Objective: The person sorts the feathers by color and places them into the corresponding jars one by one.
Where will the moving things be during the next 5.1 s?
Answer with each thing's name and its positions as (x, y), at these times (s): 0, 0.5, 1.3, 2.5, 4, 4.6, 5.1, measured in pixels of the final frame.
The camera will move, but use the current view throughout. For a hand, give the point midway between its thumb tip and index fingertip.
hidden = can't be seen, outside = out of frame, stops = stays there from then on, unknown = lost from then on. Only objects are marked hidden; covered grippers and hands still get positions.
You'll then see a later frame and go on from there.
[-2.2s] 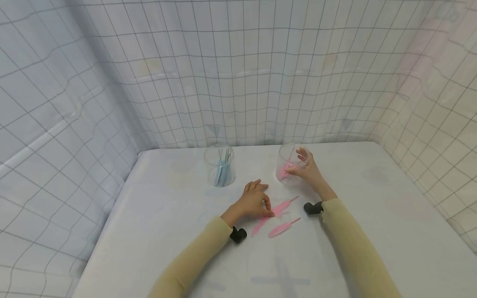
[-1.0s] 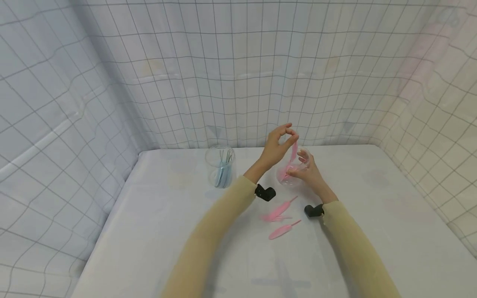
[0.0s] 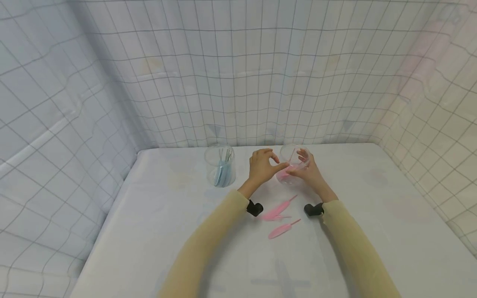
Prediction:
left hand: (276, 165) (280, 200) (279, 205) (281, 156) (280, 200) (278, 224) (275, 220)

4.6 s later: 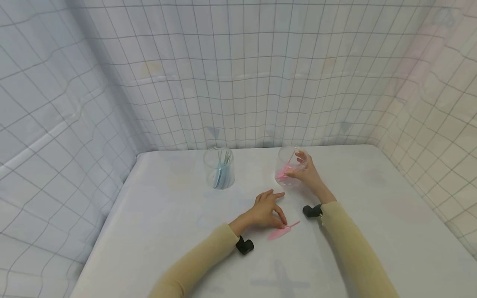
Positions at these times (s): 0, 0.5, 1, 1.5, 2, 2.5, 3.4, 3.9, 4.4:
left hand: (277, 225) (274, 221) (276, 186) (287, 142) (288, 147) (271, 167) (283, 219) (279, 216) (274, 188)

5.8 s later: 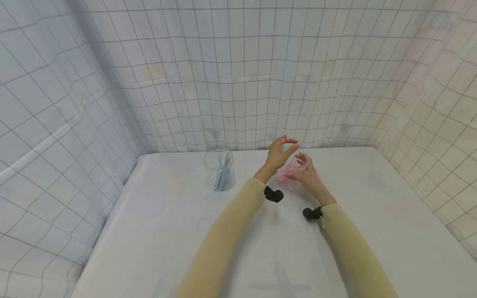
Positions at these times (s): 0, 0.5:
left hand: (290, 144) (281, 150)

